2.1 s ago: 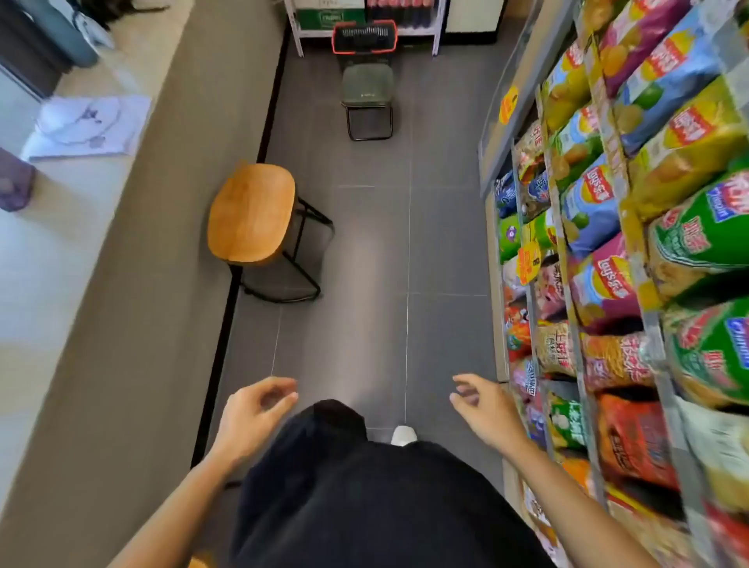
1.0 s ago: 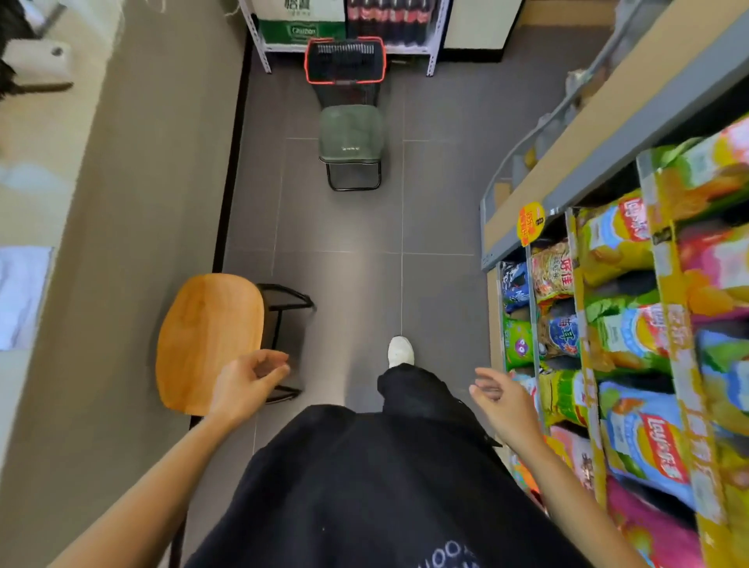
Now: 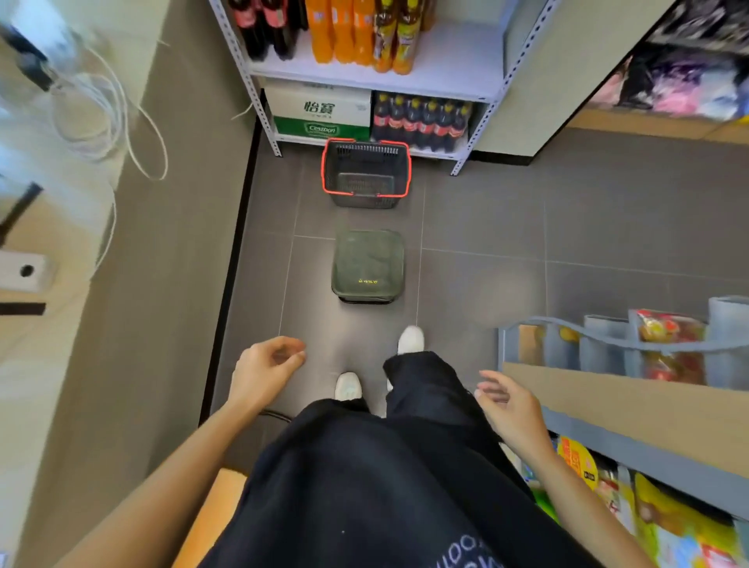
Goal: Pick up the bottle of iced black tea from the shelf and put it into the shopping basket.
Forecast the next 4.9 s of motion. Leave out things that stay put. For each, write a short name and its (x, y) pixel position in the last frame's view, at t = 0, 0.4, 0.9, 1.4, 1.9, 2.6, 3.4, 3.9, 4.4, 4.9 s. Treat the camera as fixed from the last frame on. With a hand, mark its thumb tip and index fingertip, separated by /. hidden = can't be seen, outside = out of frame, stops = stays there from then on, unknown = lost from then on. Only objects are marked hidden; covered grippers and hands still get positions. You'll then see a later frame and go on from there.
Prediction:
iced black tea bottle with yellow cap: (406, 37) (406, 37) (406, 37) (406, 37) (410, 35) (403, 65) (390, 131) (393, 124) (387, 119) (381, 110)
left hand: (302, 355)/(306, 349) (314, 230)/(317, 225) (271, 119)/(274, 108) (327, 66)/(329, 63) (362, 83)/(358, 75) (374, 79)/(374, 68) (388, 117)/(390, 110) (382, 112)/(385, 104) (377, 110)/(378, 101) (376, 104)/(365, 88)
right hand: (478, 396)/(478, 378) (464, 252)/(461, 240) (408, 124)/(406, 117) (408, 68)/(410, 59) (395, 63)/(411, 46) (396, 82)/(397, 70) (394, 140)/(390, 140) (407, 140)/(409, 136) (406, 138)/(404, 136) (386, 132)/(392, 119)

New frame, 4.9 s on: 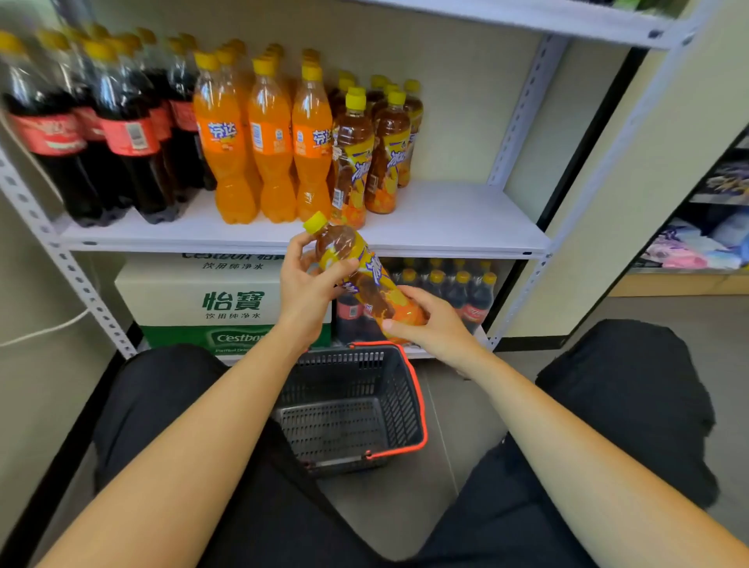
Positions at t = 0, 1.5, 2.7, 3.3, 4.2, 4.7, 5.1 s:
iced black tea bottle with yellow cap: (366, 276) (411, 323) (422, 286) (419, 295) (467, 200) (464, 171) (484, 162)
iced black tea bottle with yellow cap: (352, 158) (352, 158) (352, 158) (352, 158) (352, 158) (360, 166) (410, 172)
left hand: (356, 262)/(327, 235) (369, 294)/(357, 259) (396, 333)/(398, 289) (397, 335)/(397, 287) (371, 209)/(359, 191) (374, 196)/(341, 178) (415, 205)/(397, 182)
right hand: (384, 320)/(389, 293) (412, 332)/(407, 304) (421, 283)/(405, 285) (424, 301)/(410, 297) (447, 232)/(469, 198) (445, 205)/(468, 176) (465, 195)/(486, 179)

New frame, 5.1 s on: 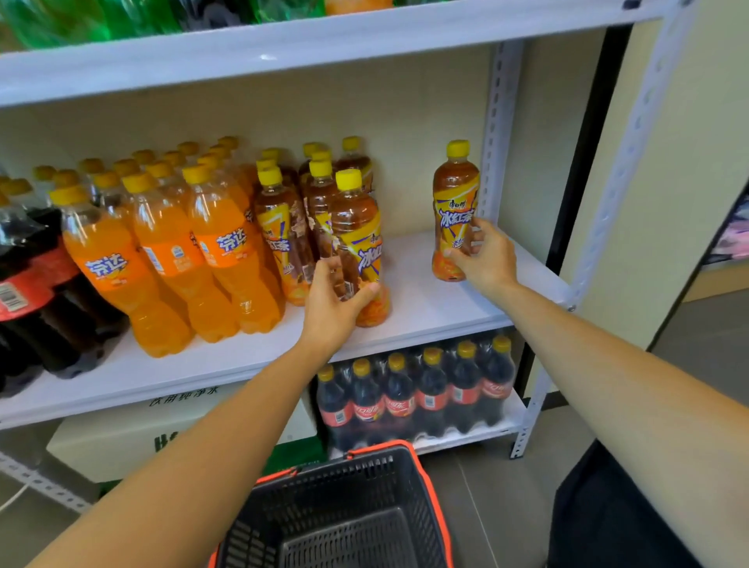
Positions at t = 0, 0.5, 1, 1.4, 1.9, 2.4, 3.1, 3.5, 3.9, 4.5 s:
iced black tea bottle with yellow cap: (454, 211) (482, 177) stops
iced black tea bottle with yellow cap: (359, 248) (390, 225) (392, 226) (396, 248) (355, 303) (338, 310) (320, 300) (317, 291) (306, 293) (304, 303)
left hand: (375, 286)/(347, 263) (397, 267)/(381, 247) (398, 265)/(378, 244) (408, 284)/(394, 258) (334, 284)/(338, 274) (317, 293)/(306, 270) (306, 306)/(282, 277) (304, 296)/(281, 255) (296, 287)/(254, 251) (288, 285)/(264, 246)
right hand: (443, 252)/(465, 225) (474, 217)/(490, 206) (447, 250)/(459, 230) (389, 327)/(408, 276) (378, 366)/(388, 323) (366, 369)/(389, 329) (388, 325)/(382, 312) (381, 331)/(383, 308) (360, 349)/(376, 309) (356, 351)/(360, 317)

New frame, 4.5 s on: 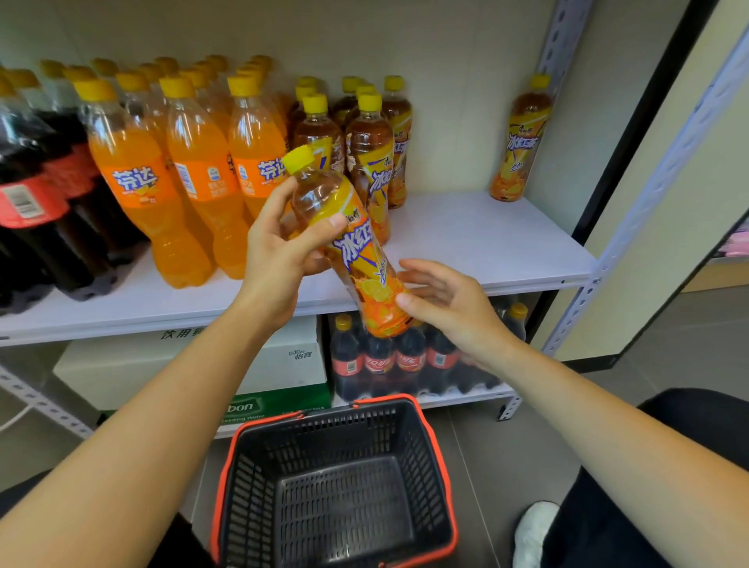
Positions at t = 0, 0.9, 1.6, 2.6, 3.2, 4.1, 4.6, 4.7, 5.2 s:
iced black tea bottle with yellow cap: (350, 242) (396, 279) (394, 287) (420, 266) (406, 261) (460, 223) (506, 175) (514, 173) (534, 153)
iced black tea bottle with yellow cap: (371, 164) (371, 164) (371, 164) (371, 164) (371, 164) (371, 164) (377, 172) (382, 175) (409, 176)
left hand: (342, 219)/(312, 178) (379, 250)/(374, 208) (358, 234)/(362, 195) (403, 344)/(407, 269) (402, 298)/(397, 247) (399, 246)/(400, 210) (393, 160)/(359, 81) (399, 170)/(372, 86) (432, 176)/(426, 110)
right hand: (399, 296)/(400, 264) (390, 316)/(410, 251) (384, 319)/(400, 257) (420, 262)/(421, 248) (424, 263)/(412, 263) (445, 249)/(465, 216) (484, 217)/(516, 172) (490, 212)/(519, 173) (527, 189)/(534, 184)

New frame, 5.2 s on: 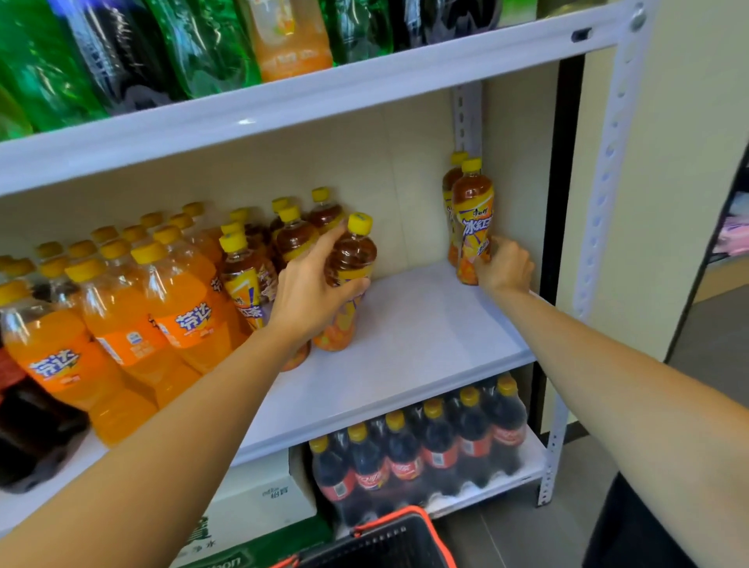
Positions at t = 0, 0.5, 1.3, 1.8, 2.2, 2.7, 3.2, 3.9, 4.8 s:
iced black tea bottle with yellow cap: (344, 282) (351, 285) (305, 334) (293, 347) (279, 363) (273, 357) (251, 349) (300, 362) (325, 430)
left hand: (365, 279)/(342, 221) (357, 264)/(321, 224) (288, 340)/(259, 298) (273, 352)/(262, 329) (272, 357)/(265, 339) (284, 368)/(265, 339) (264, 354)/(250, 339) (321, 393)/(275, 324) (347, 437)/(321, 369)
right hand: (477, 257)/(485, 249) (406, 291)/(405, 265) (361, 367)/(357, 346) (371, 352)/(363, 340) (349, 396)/(349, 346) (345, 404)/(341, 352) (363, 373)/(343, 380) (364, 368)/(360, 351) (381, 347)/(375, 310)

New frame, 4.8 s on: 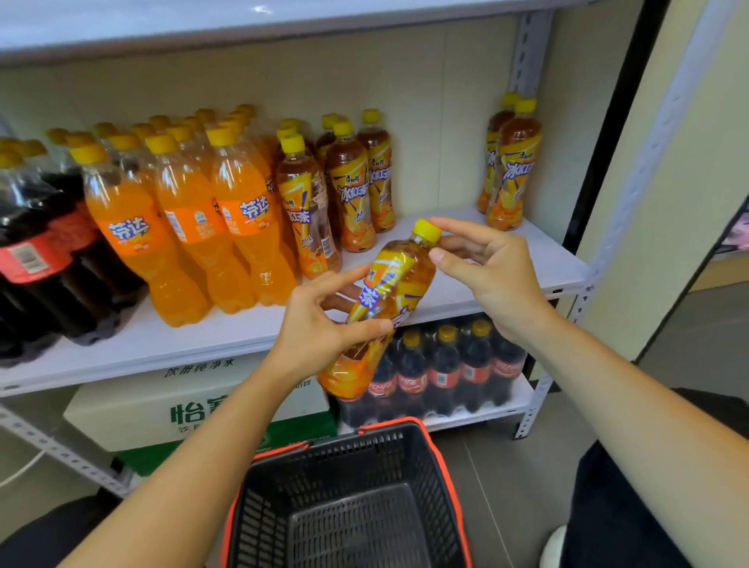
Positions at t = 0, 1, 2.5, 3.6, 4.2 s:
iced black tea bottle with yellow cap: (378, 309) (458, 200) (527, 177) stops
iced black tea bottle with yellow cap: (307, 208) (306, 200) (380, 217) (333, 271) (331, 260)
left hand: (391, 323)/(373, 265) (349, 246)/(303, 216) (385, 275)/(379, 250) (315, 278)/(304, 247) (321, 276)/(289, 230)
right hand: (431, 251)/(432, 217) (435, 251)/(456, 215) (404, 293)/(421, 252) (412, 284)/(398, 286) (407, 284)/(395, 279)

